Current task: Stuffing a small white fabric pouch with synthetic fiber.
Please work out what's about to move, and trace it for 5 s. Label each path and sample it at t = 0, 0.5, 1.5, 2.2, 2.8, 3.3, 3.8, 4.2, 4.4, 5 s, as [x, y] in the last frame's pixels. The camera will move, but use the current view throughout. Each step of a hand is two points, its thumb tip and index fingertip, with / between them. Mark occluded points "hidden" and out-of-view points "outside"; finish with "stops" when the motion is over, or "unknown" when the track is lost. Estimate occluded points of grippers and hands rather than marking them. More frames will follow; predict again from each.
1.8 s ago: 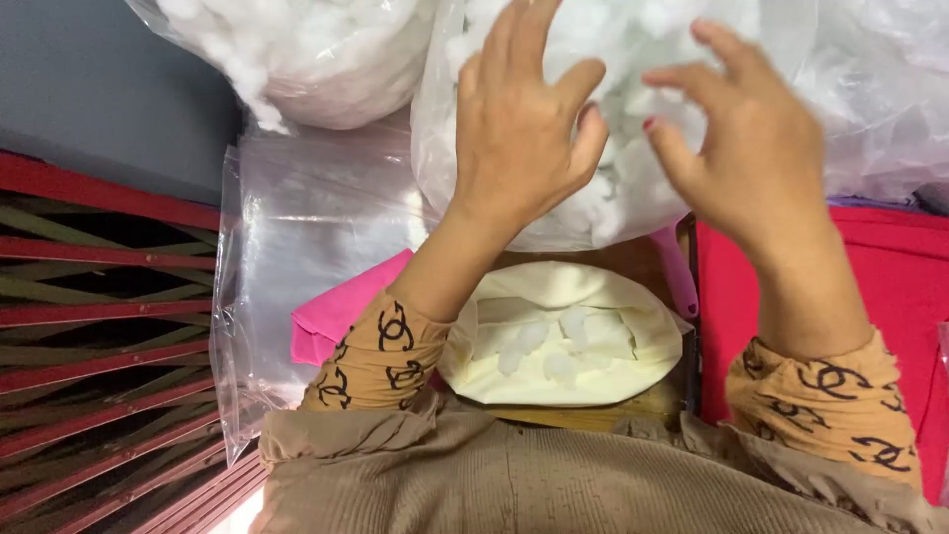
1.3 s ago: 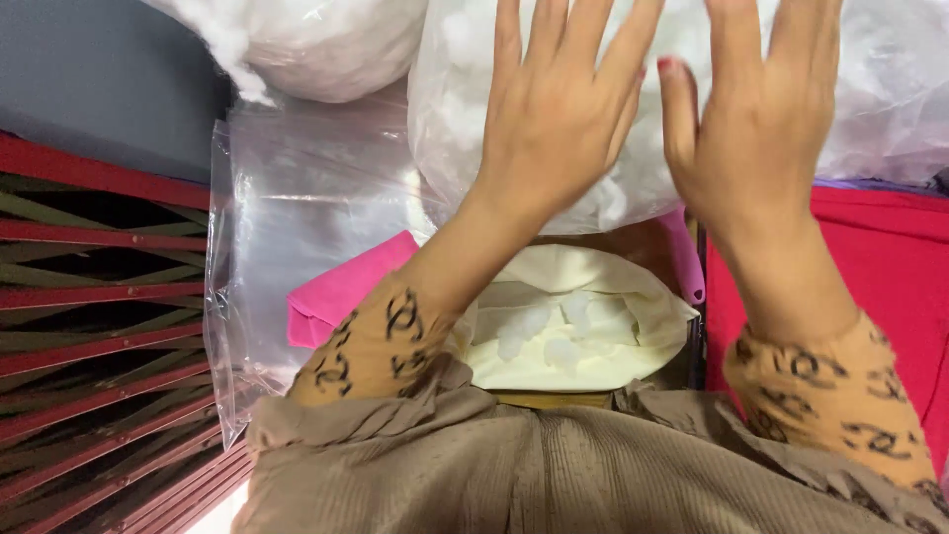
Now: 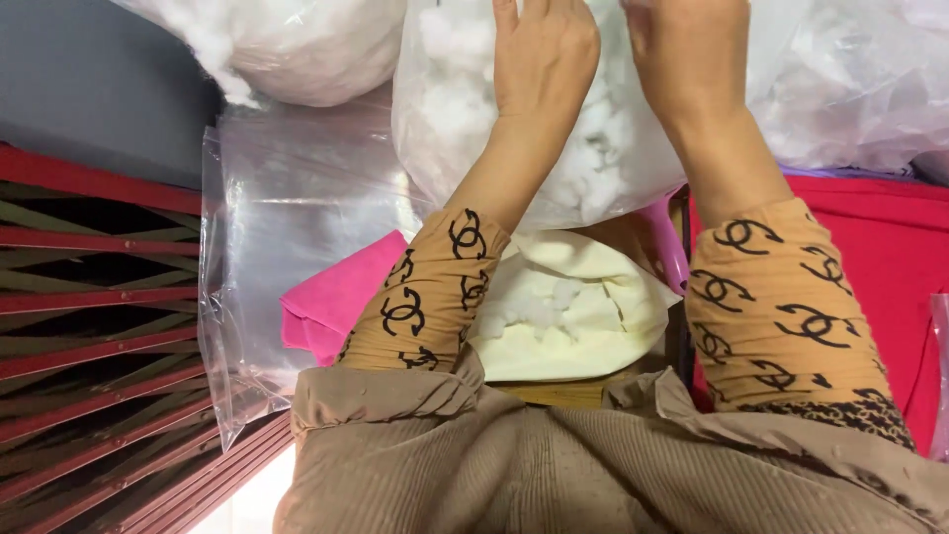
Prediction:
cream-white fabric pouch: [560, 307] [560, 307] [560, 307] [560, 307] [560, 307] [560, 307] [560, 307] [547, 298] [546, 301] [542, 331]
large white fiber clump: hidden outside [552, 261] [528, 291] [541, 310] [537, 308] [491, 293] [481, 299] stops

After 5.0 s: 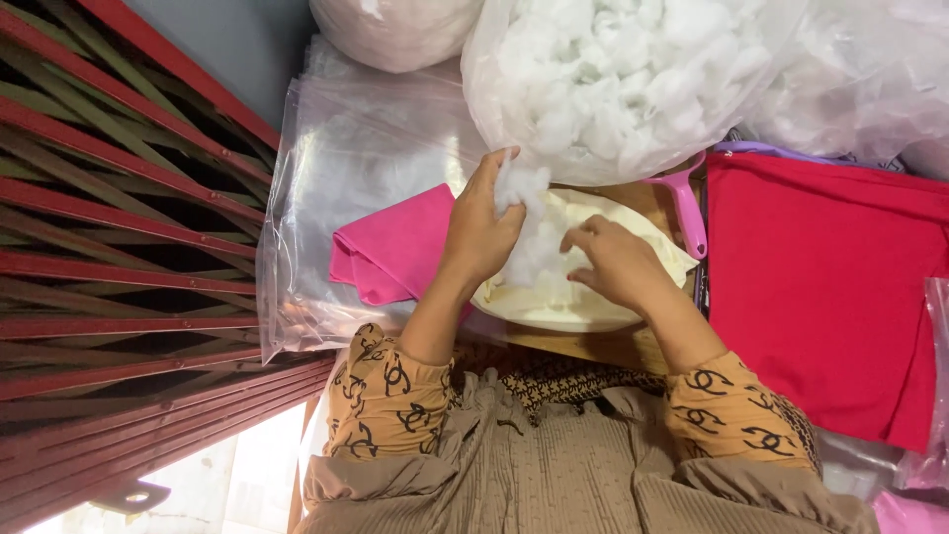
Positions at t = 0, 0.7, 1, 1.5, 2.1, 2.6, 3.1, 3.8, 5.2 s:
large white fiber clump: [526, 217] [586, 230] [598, 219] [576, 227] [575, 239] [561, 218] [557, 226] [585, 225] [571, 230]
left hand: [515, 206]/[518, 149] [530, 213]/[555, 178] [579, 219]/[585, 184] [545, 228]/[562, 202] [537, 232]/[547, 179] [550, 223]/[552, 167] [542, 223]/[546, 167] [556, 245]/[572, 194] [537, 216]/[535, 199]
right hand: [582, 273]/[571, 249] [651, 239]/[645, 217] [619, 235]/[625, 206] [633, 244]/[628, 218] [628, 245]/[619, 219] [560, 267]/[569, 209] [590, 248]/[590, 217] [615, 235]/[613, 222] [624, 220]/[622, 224]

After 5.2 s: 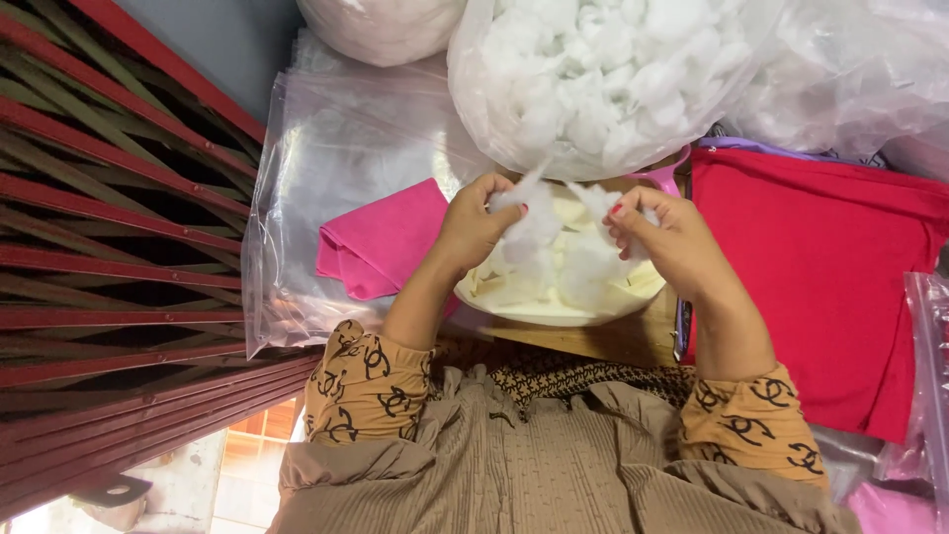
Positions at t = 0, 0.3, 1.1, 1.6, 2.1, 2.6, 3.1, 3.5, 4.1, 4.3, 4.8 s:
large white fiber clump: [556, 225] [543, 220] [551, 221] [551, 229] [543, 233] [560, 245] [564, 245] [559, 249] [574, 247] [553, 251] [567, 250]
left hand: [523, 212]/[521, 195] [524, 212]/[519, 205] [521, 228]/[523, 205] [536, 232]/[524, 224] [509, 234]/[515, 199] [525, 240]/[533, 219] [534, 253]/[541, 219] [544, 269]/[539, 240] [561, 283]/[557, 256] [532, 256]/[527, 227] [557, 278]/[561, 238]
right hand: [607, 215]/[606, 220] [550, 266]/[558, 234] [586, 243]/[578, 225] [563, 237]/[564, 226] [574, 254]/[568, 223] [589, 244]/[588, 228] [586, 261]/[584, 219] [580, 275]/[562, 232] [621, 231]/[622, 203] [569, 276]/[559, 233] [581, 273]/[571, 232]

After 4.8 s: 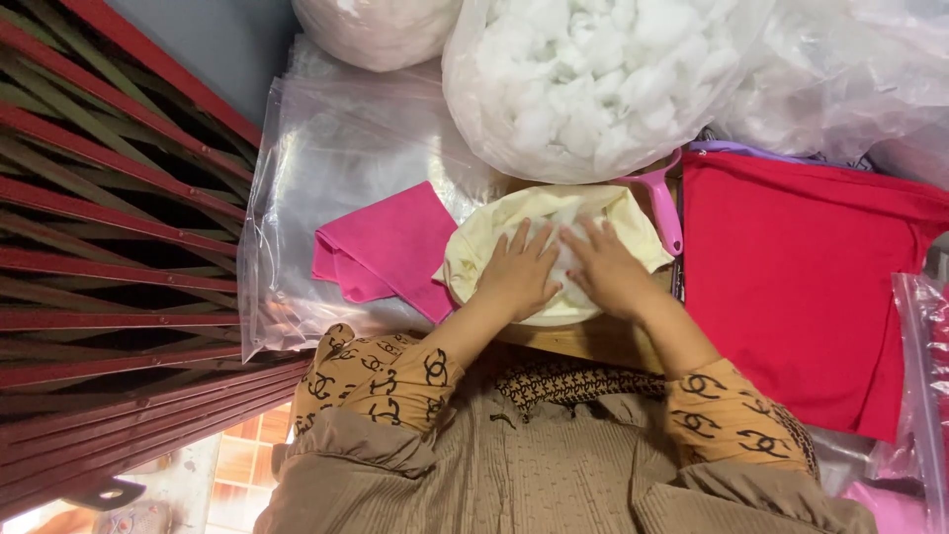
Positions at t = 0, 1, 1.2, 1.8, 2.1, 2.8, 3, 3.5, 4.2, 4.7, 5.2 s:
small white fiber clump: hidden hidden hidden hidden hidden hidden hidden hidden [622, 63] [639, 108] [555, 236]
left hand: [552, 281]/[556, 240] [552, 280]/[549, 228] [540, 294]/[545, 245] [559, 265]/[555, 253] [517, 239]/[515, 235] [556, 274]/[560, 228] [525, 259]/[530, 252] [529, 267]/[543, 238] [580, 70]/[581, 81] [591, 103]/[606, 65] [560, 237]/[557, 208]
right hand: [576, 275]/[566, 234] [581, 287]/[574, 253] [584, 291]/[566, 263] [608, 261]/[605, 245] [648, 235]/[650, 217] [602, 231]/[587, 215] [628, 224]/[617, 203] [588, 275]/[580, 242] [648, 81]/[623, 43] [636, 115]/[643, 68] [571, 261]/[555, 218]

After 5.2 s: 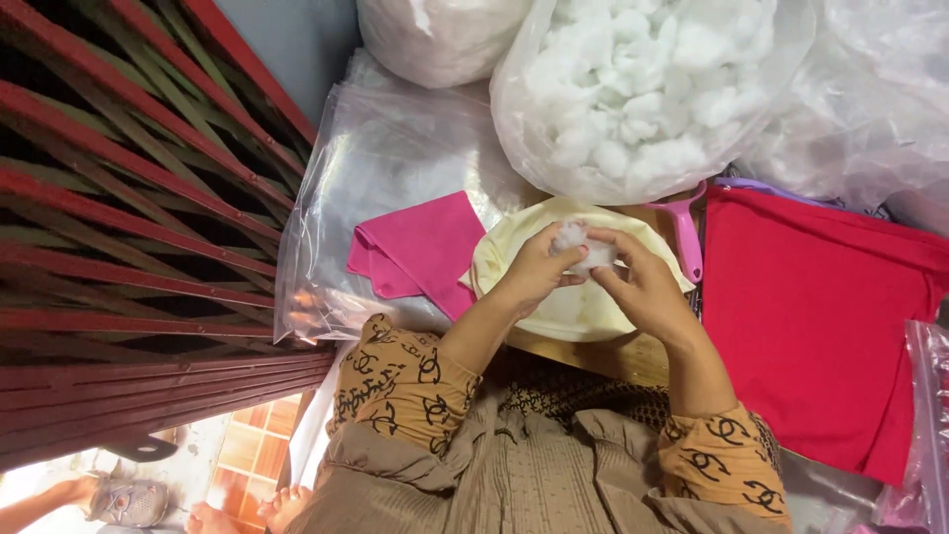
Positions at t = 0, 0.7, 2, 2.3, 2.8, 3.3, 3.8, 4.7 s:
small white fiber clump: [583, 248] [587, 243] [586, 244] [555, 251] [557, 257] [560, 260] [572, 263] hidden
left hand: [588, 250]/[586, 223] [602, 254]/[598, 218] [552, 240]/[552, 222] [543, 258]/[556, 231] [537, 261]/[548, 230] [511, 265]/[516, 249] [541, 284]/[548, 256] [540, 112]/[552, 71]
right hand: [597, 272]/[585, 230] [598, 253]/[603, 231] [637, 248]/[640, 227] [567, 277]/[566, 240] [569, 287]/[566, 248] [606, 277]/[603, 258] [604, 291]/[594, 249] [608, 130]/[624, 77]

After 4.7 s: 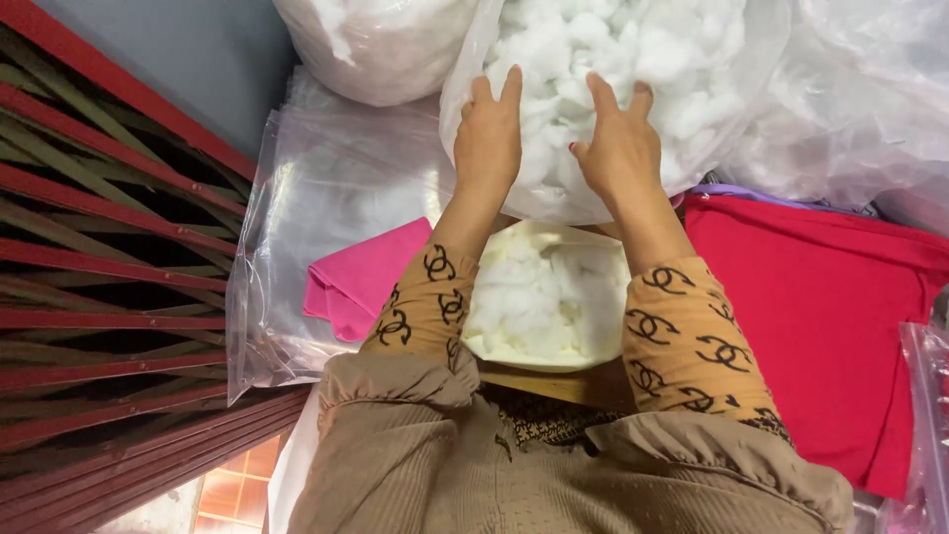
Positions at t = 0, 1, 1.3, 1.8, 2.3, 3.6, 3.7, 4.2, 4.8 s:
fluffy white fiber clump: hidden [670, 118] [670, 120] [761, 139] [546, 295] [550, 277] stops
left hand: [503, 129]/[511, 84] [602, 120]/[603, 84] [584, 114]/[594, 96] [585, 158]/[576, 95] [561, 273]/[555, 261] [536, 292]/[534, 255] [541, 296]/[537, 259] [527, 274]/[512, 246] [534, 282]/[535, 247]
right hand: [577, 145]/[590, 86] [675, 92]/[705, 76] [682, 100]/[721, 87] [766, 155]/[798, 133] [566, 314]/[556, 283] [584, 318]/[581, 256] [565, 318]/[571, 258] [609, 303]/[609, 270] [590, 302]/[596, 282]

